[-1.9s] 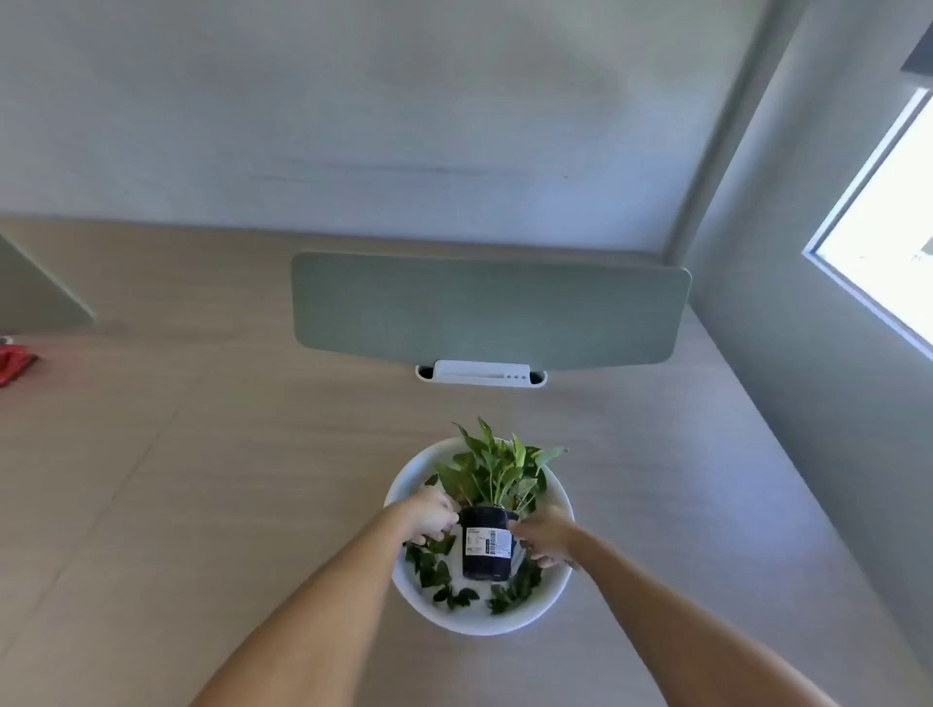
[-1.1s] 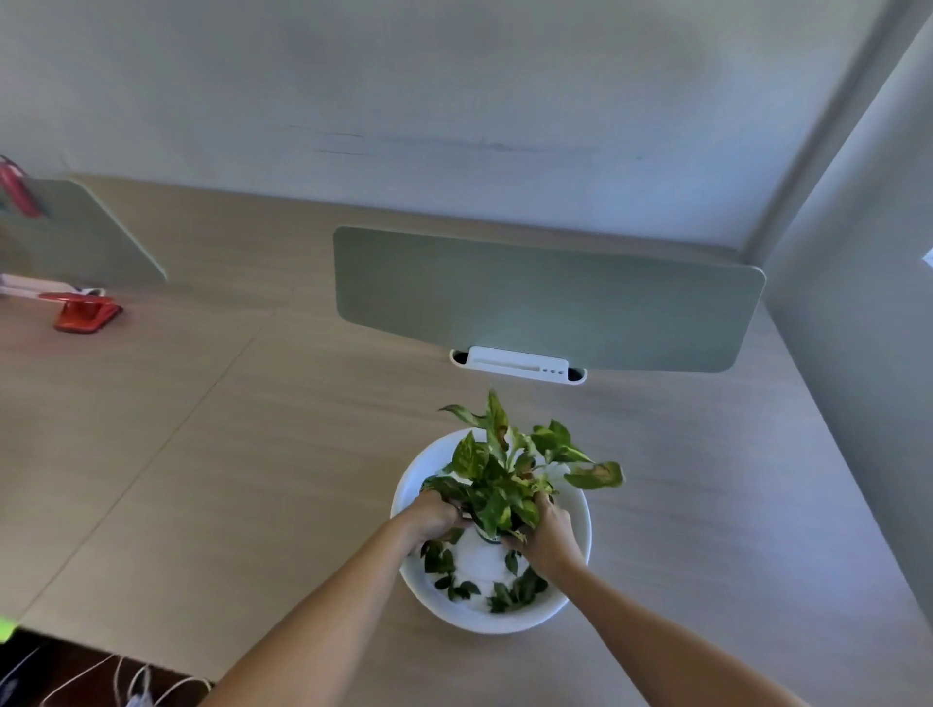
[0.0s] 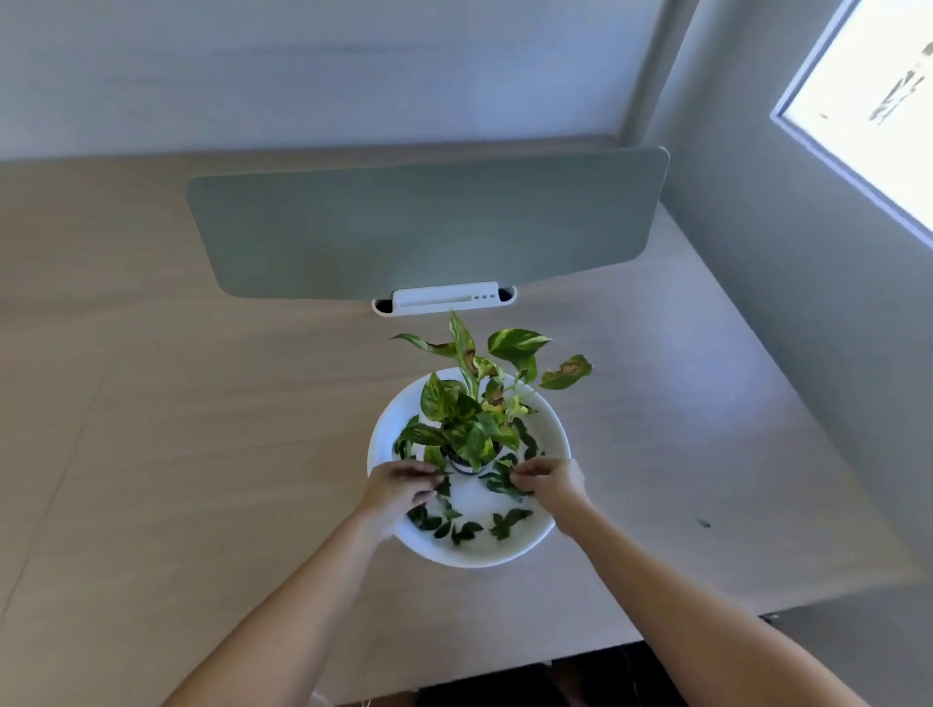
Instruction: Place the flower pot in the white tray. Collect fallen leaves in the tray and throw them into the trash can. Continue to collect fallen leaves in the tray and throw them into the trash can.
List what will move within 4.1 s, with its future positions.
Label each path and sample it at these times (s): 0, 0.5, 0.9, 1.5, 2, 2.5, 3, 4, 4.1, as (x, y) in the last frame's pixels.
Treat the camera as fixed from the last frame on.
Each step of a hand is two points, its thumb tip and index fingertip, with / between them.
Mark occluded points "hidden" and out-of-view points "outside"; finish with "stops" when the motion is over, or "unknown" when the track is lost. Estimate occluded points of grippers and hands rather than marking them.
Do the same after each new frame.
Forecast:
bunch of loose green leaves: (439, 483) (623, 526) (865, 690) (755, 677) hidden hidden hidden hidden hidden
bunch of loose green leaves: (504, 475) (662, 527) (866, 687) (770, 691) hidden hidden hidden hidden hidden
bunch of dark green leaves: (442, 523) (442, 523) (442, 523) (442, 523) (442, 523) (442, 523) (434, 474) (519, 525) (587, 547)
bunch of dark green leaves: (526, 439) (526, 439) (526, 439) (526, 439) (526, 439) (526, 439) (510, 466) (574, 508) (630, 529)
left hand: (438, 484)/(437, 473) (594, 528)/(602, 518) (809, 692)/(826, 686) (746, 684)/(733, 665) (820, 657)/(794, 641) (492, 528)/(475, 515) (442, 466)/(436, 451) (517, 514)/(516, 504) (573, 532)/(575, 523)
right hand: (511, 480)/(514, 473) (654, 522)/(648, 513) (841, 674)/(849, 670) (769, 705)/(770, 702) (829, 627)/(834, 628) (591, 485)/(590, 481) (501, 468)/(497, 428) (571, 510)/(574, 504) (630, 531)/(631, 523)

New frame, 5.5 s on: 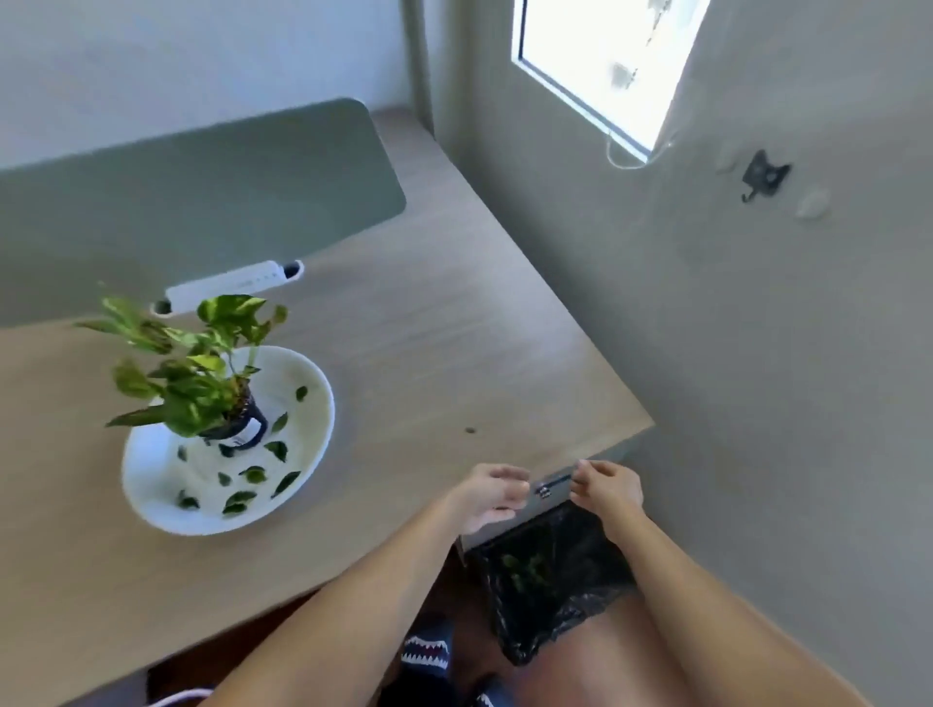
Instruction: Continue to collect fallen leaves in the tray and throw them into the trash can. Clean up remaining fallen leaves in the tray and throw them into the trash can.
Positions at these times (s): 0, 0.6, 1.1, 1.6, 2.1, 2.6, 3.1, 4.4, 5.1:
small bunch of green leaves: (211, 500) (211, 500) (211, 500) (211, 500) (211, 500) (211, 497) (207, 496) (166, 488) (248, 457)
small bunch of green leaves: (280, 471) (280, 471) (280, 471) (280, 471) (280, 471) (268, 484) (271, 484) (253, 478) (392, 455)
left hand: (527, 492)/(531, 482) (194, 463)/(199, 461) (202, 448)/(215, 449) (166, 480)/(193, 477) (174, 471)/(179, 450) (230, 509)/(220, 480) (243, 501)/(205, 473) (172, 496)/(191, 493) (273, 464)/(261, 452)
right hand: (580, 463)/(575, 472) (314, 415)/(314, 412) (254, 451)/(268, 397) (270, 440)/(276, 442) (299, 437)/(299, 421) (281, 473)/(246, 466) (250, 496)/(273, 458) (259, 477)/(250, 485) (391, 450)/(391, 446)

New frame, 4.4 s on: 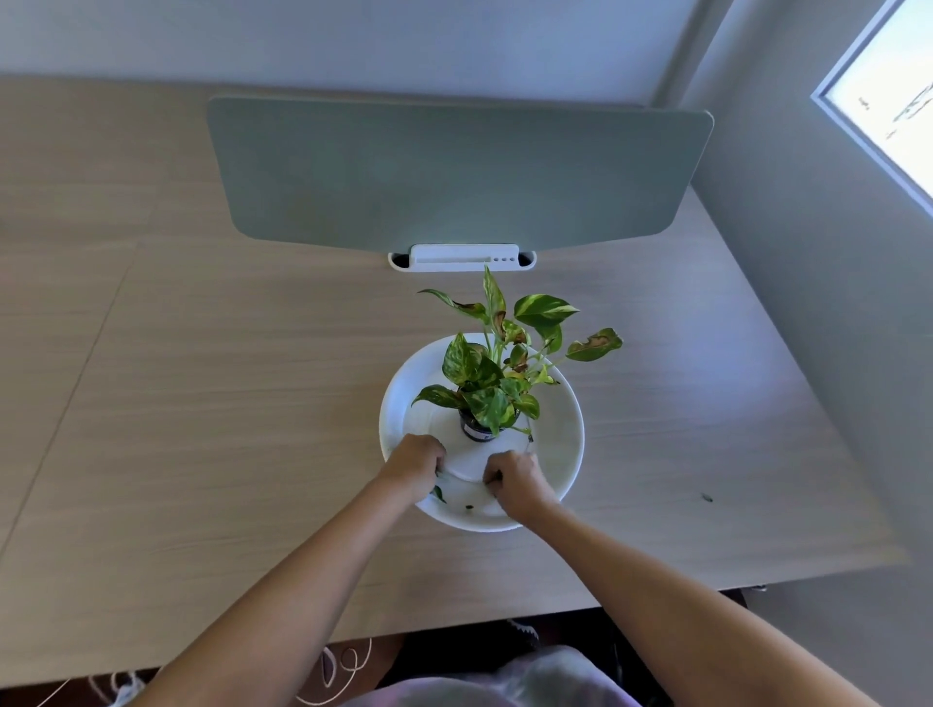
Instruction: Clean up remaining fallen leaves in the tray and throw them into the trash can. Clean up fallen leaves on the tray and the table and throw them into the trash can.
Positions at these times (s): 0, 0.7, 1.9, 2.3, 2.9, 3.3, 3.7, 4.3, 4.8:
small bunch of green leaves: (437, 468) (558, 476) hidden hidden hidden hidden hidden hidden hidden
small bunch of green leaves: (494, 477) (671, 517) hidden hidden hidden hidden hidden hidden hidden
tiny leaf scrap: hidden hidden (538, 536) (504, 524) (462, 509) (453, 491) (459, 493) hidden hidden
left hand: (423, 470)/(438, 472) (561, 487)/(556, 472) (802, 612)/(808, 610) (544, 524)/(540, 533) (468, 505)/(455, 491) (449, 479)/(447, 486) (443, 493)/(456, 498) (448, 467)/(447, 469) (450, 474)/(450, 471)
right hand: (505, 479)/(490, 483) (666, 509)/(672, 507) (834, 619)/(825, 618) (654, 501)/(652, 499) (519, 497)/(509, 494) (523, 489)/(515, 496) (516, 491)/(511, 498) (523, 483)/(523, 482) (516, 485)/(508, 476)

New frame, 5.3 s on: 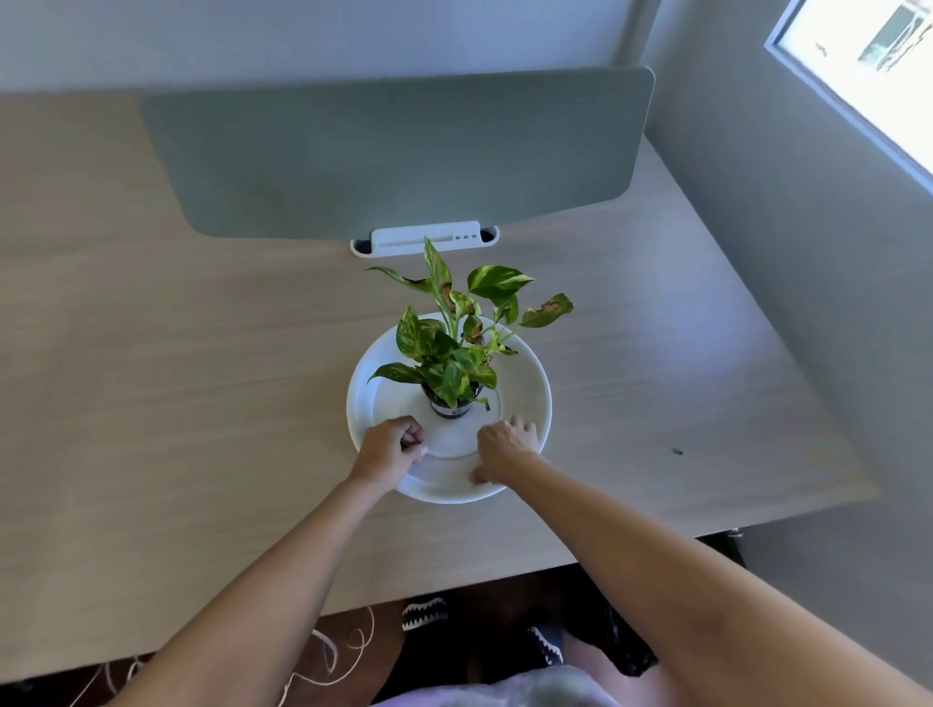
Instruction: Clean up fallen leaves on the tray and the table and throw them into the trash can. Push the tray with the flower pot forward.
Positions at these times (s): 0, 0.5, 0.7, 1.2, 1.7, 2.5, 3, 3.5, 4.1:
tiny leaf scrap: (478, 478) (485, 460) (488, 452) (626, 451) (740, 507) (780, 590) hidden hidden hidden
small dark leaf fragment: (676, 450) (676, 450) (676, 450) (675, 451) (674, 452) (745, 569) hidden hidden hidden
left hand: (420, 448)/(418, 445) (419, 448)/(418, 443) (421, 447)/(419, 443) (523, 453)/(522, 454) (675, 462)/(671, 445) (755, 575)/(753, 582) (719, 577)/(721, 568) (704, 474)/(699, 487) (406, 447)/(400, 455)
right hand: (475, 474)/(488, 447) (496, 460)/(491, 451) (492, 446)/(500, 449) (631, 454)/(630, 449) (754, 522)/(745, 532) (784, 592)/(781, 586) (785, 626)/(772, 609) (799, 466)/(793, 494) (549, 435)/(535, 446)

